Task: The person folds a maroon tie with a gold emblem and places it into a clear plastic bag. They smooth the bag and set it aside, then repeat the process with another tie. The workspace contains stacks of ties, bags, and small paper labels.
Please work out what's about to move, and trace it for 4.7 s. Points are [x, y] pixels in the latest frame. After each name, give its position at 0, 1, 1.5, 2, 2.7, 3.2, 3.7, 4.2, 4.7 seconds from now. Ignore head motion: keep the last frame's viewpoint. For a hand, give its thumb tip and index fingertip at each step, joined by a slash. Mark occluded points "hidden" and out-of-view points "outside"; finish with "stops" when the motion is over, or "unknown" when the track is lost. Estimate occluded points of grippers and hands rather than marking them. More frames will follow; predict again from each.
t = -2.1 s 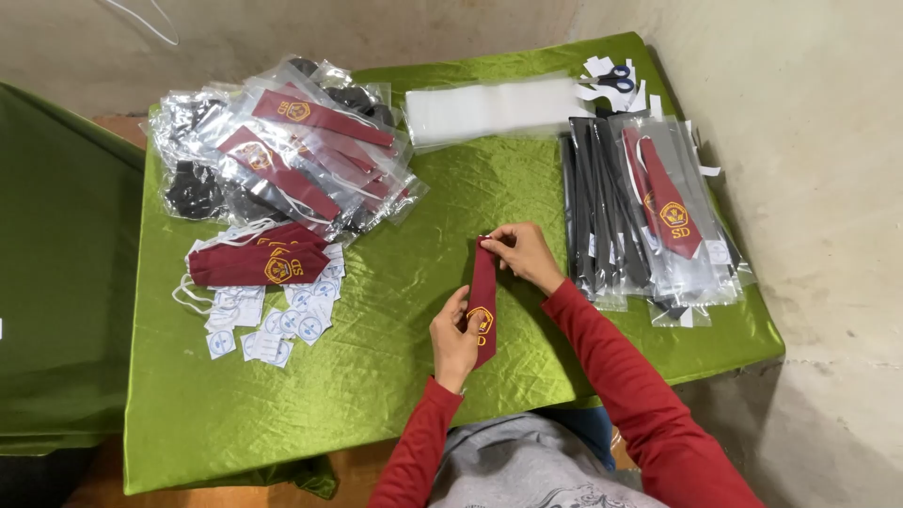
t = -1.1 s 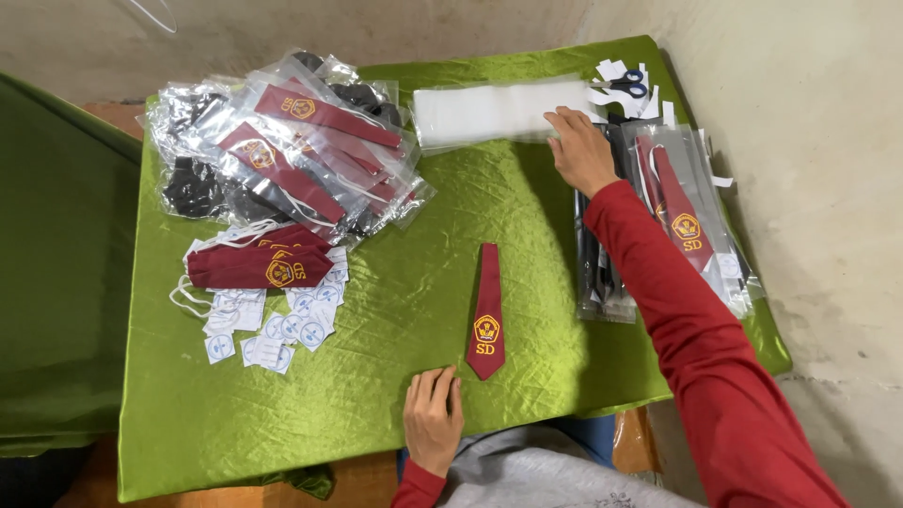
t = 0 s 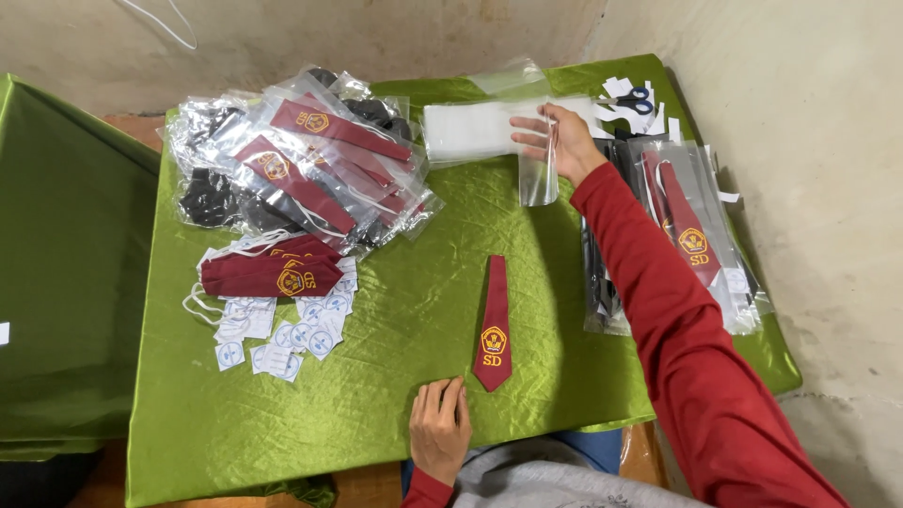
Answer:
clear plastic bag: [525, 120] [502, 189] [486, 192] [488, 195] [490, 204] [490, 206] [488, 207] [488, 214] [490, 220]
left hand: [460, 390]/[458, 380] [488, 225]/[469, 202] [478, 225]/[467, 207] [482, 229]/[462, 205] [501, 291]/[474, 259] [502, 287]/[472, 254] [498, 283]/[472, 257] [515, 343]/[506, 322] [518, 395]/[509, 374]
right hand: [540, 106]/[539, 111] [521, 180]/[513, 165] [491, 233]/[502, 208] [506, 229]/[506, 228] [513, 243]/[514, 244] [510, 248]/[513, 248] [508, 257]/[510, 257] [510, 264]/[511, 260] [511, 279]/[513, 278]

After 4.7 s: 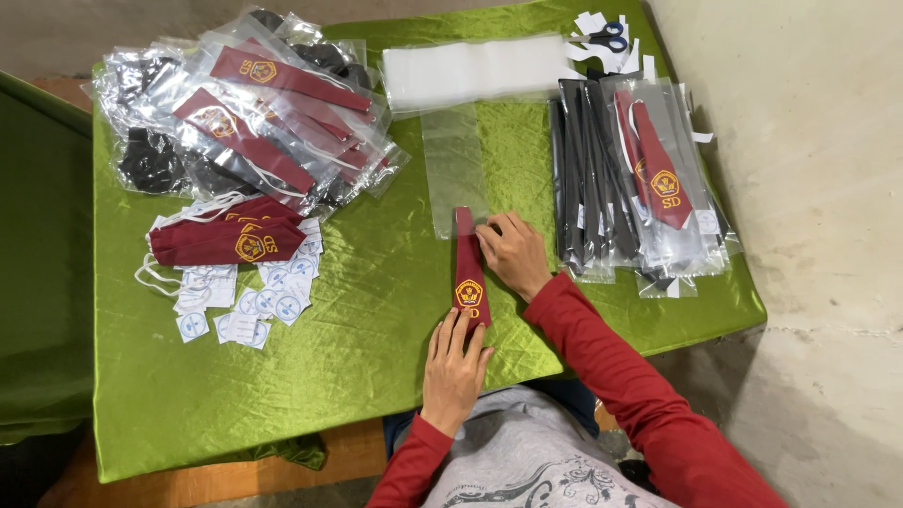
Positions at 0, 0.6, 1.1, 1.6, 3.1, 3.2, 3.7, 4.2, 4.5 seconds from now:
maroon tie with gold emblem: [468, 277] [469, 277] [470, 276] [473, 278] [475, 264] [477, 262] [475, 260] stops
clear plastic bag: [456, 171] [463, 190] [472, 202] [472, 205] [455, 218] [455, 217] [457, 215] [457, 217] [461, 222]
left hand: [491, 347]/[481, 327] [490, 347]/[482, 327] [491, 347]/[482, 327] [480, 346]/[480, 326] [471, 311]/[468, 292] [472, 310]/[469, 296] [482, 306]/[470, 289] [473, 306]/[471, 301] [478, 312]/[476, 307]
right hand: [482, 233]/[483, 232] [491, 270]/[484, 263] [495, 298]/[492, 290] [500, 295]/[491, 290] [490, 334]/[493, 306] [492, 333]/[495, 307] [488, 329]/[496, 305] [486, 327]/[490, 306] [485, 319]/[487, 292]

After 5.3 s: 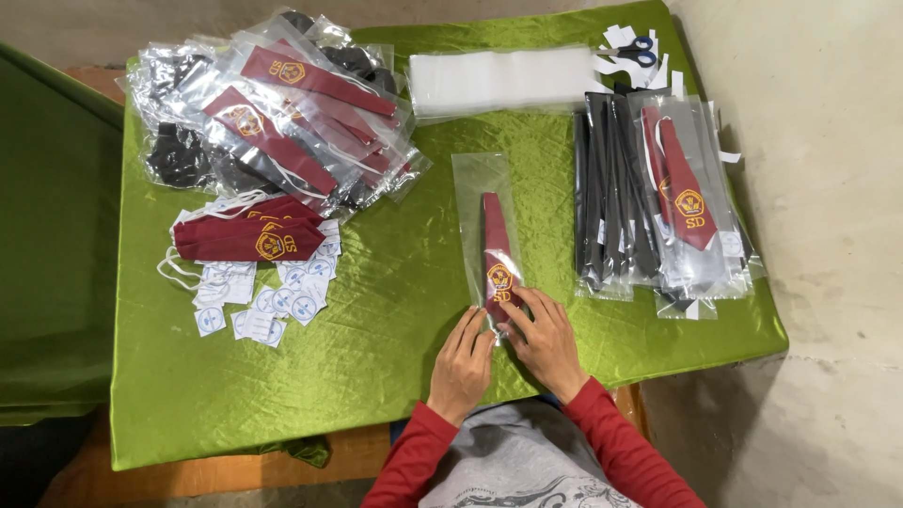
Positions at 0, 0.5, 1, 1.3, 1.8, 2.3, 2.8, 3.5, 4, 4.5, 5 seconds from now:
maroon tie with gold emblem: [498, 260] [486, 255] [493, 249] [494, 252] [480, 253] [485, 257] [483, 258] [468, 257] [473, 258] [468, 256] [461, 260]
clear plastic bag: [490, 243] [483, 243] [485, 246] [486, 248] [473, 247] [480, 254] [477, 256] [466, 255] [469, 255] [466, 257] [462, 259]
left hand: [494, 337]/[491, 333] [490, 340]/[485, 338] [491, 340]/[487, 336] [495, 338]/[489, 336] [501, 340]/[494, 339] [506, 350]/[495, 333] [516, 354]/[492, 332] [484, 362]/[493, 348] stops
right hand: [499, 324]/[501, 304] [504, 320]/[504, 312] [504, 315]/[508, 307] [499, 348]/[509, 346] [506, 335]/[512, 301] [532, 333]/[509, 310] [514, 345]/[507, 322] [506, 351]/[499, 323] [511, 347]/[491, 321] [493, 352]/[489, 314] [520, 353]/[492, 312]

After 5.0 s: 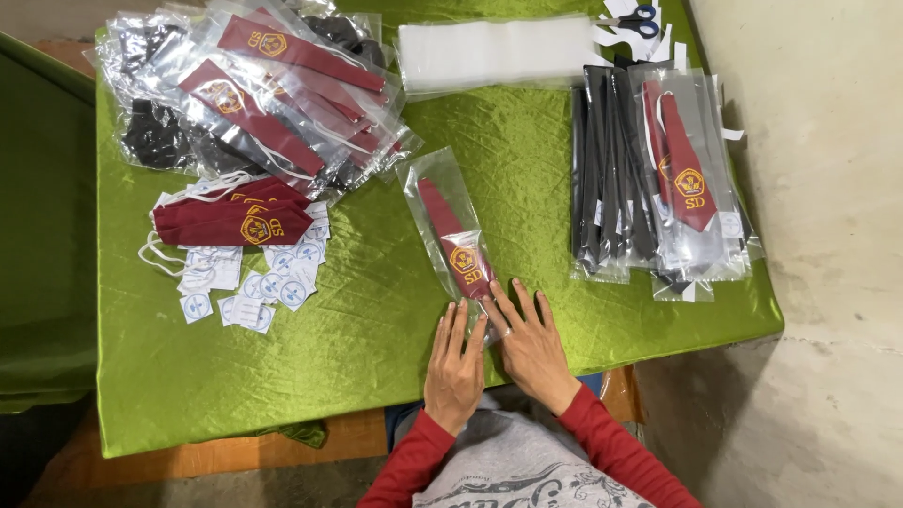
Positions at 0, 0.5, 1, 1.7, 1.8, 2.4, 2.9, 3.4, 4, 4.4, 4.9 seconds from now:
clear plastic bag: [454, 243] [456, 244] [459, 246] [459, 251] [460, 255] [456, 259] [456, 259] [456, 259] [458, 259] [463, 261] [470, 260]
left hand: [472, 343]/[482, 315] [475, 343]/[484, 315] [476, 343]/[485, 316] [485, 379]/[484, 326] [484, 360]/[480, 320] [488, 342]/[477, 311] [488, 345]/[475, 312] [457, 328]/[445, 304] [444, 272]/[426, 246] [452, 276]/[419, 246] [426, 271]/[407, 236]
right hand: [514, 338]/[486, 296] [513, 340]/[490, 295] [501, 338]/[484, 301] [492, 371]/[489, 355] [490, 384]/[492, 371] [462, 288]/[440, 269] [442, 203]/[428, 180] [477, 179]/[472, 153] [484, 259]/[482, 230] [495, 265]/[503, 234] [498, 299]/[487, 265]

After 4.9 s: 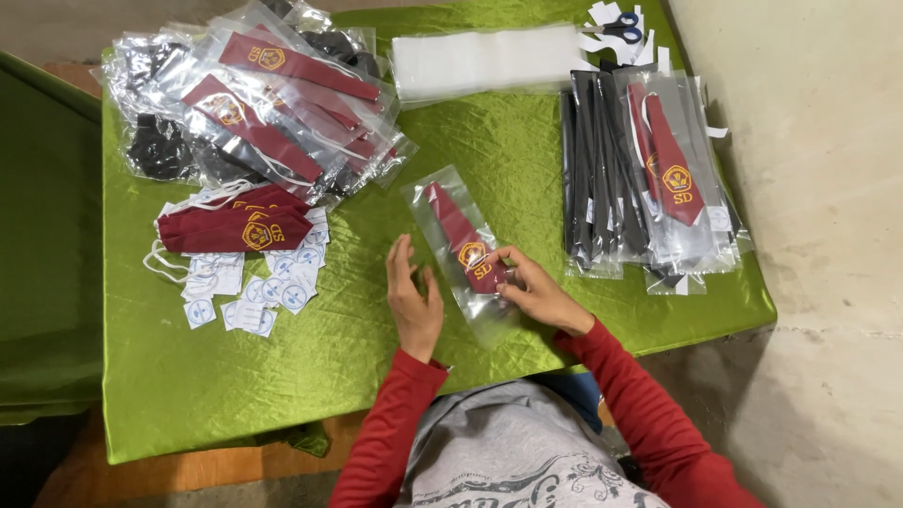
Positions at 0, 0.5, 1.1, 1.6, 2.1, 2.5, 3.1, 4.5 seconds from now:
maroon tie with gold emblem: [464, 241] [485, 251] [478, 258] stops
clear plastic bag: [467, 257] [488, 247] [481, 242] stops
left hand: [425, 269]/[405, 235] [463, 310]/[448, 293] [499, 355]/[485, 324] [503, 363]/[489, 320] [502, 360]/[487, 322] [501, 361]/[489, 320] [501, 361]/[489, 320] [506, 333]/[474, 299]
right hand: [495, 294]/[484, 260] [527, 159]/[522, 137] [476, 323]/[458, 295] [465, 225]/[466, 186] [464, 315]/[447, 279] [461, 236]/[457, 200] [480, 225]/[492, 183] [494, 252]/[495, 234]

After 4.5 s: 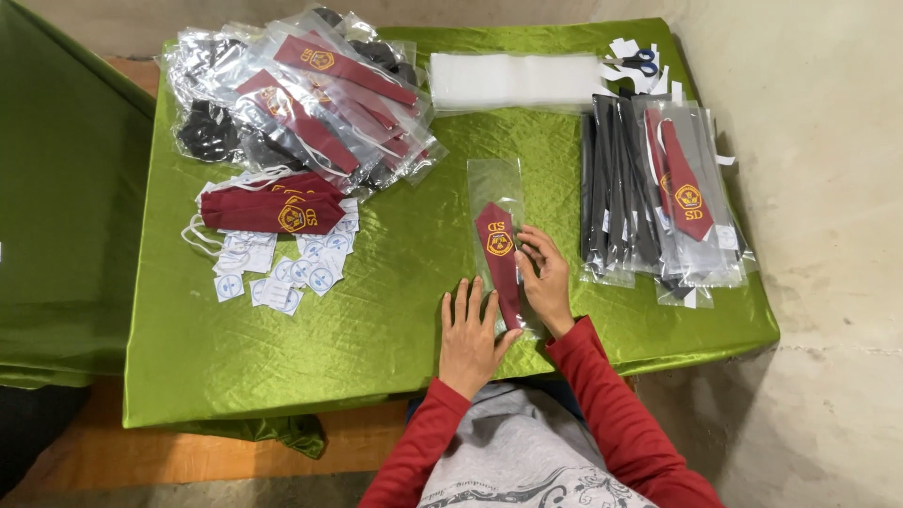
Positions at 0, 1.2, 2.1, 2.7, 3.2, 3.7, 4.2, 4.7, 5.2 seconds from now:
maroon tie with gold emblem: [501, 261] [512, 276] [495, 261] [712, 176] [685, 171] stops
clear plastic bag: [501, 247] [517, 266] [501, 274] [712, 192] [686, 189] stops
maroon tie with gold emblem and white loop: [272, 213] [272, 213] [272, 213] [272, 213] [272, 213] [272, 213] [272, 213] [273, 219] [312, 205]
left hand: [523, 329]/[494, 295] [481, 312]/[489, 316] [516, 311]/[492, 280] [500, 355]/[505, 344] [481, 332]/[488, 324] [484, 333]/[489, 324] [247, 252]/[234, 241] [204, 230]/[198, 230] [287, 186]/[283, 186]
right hand: [515, 252]/[518, 235] [517, 281]/[477, 258] [498, 230]/[499, 222] [714, 145]/[718, 138] [728, 120]/[747, 109] [648, 175]/[676, 141] [578, 282]/[577, 289] [558, 295]/[553, 305] [538, 288]/[537, 294]

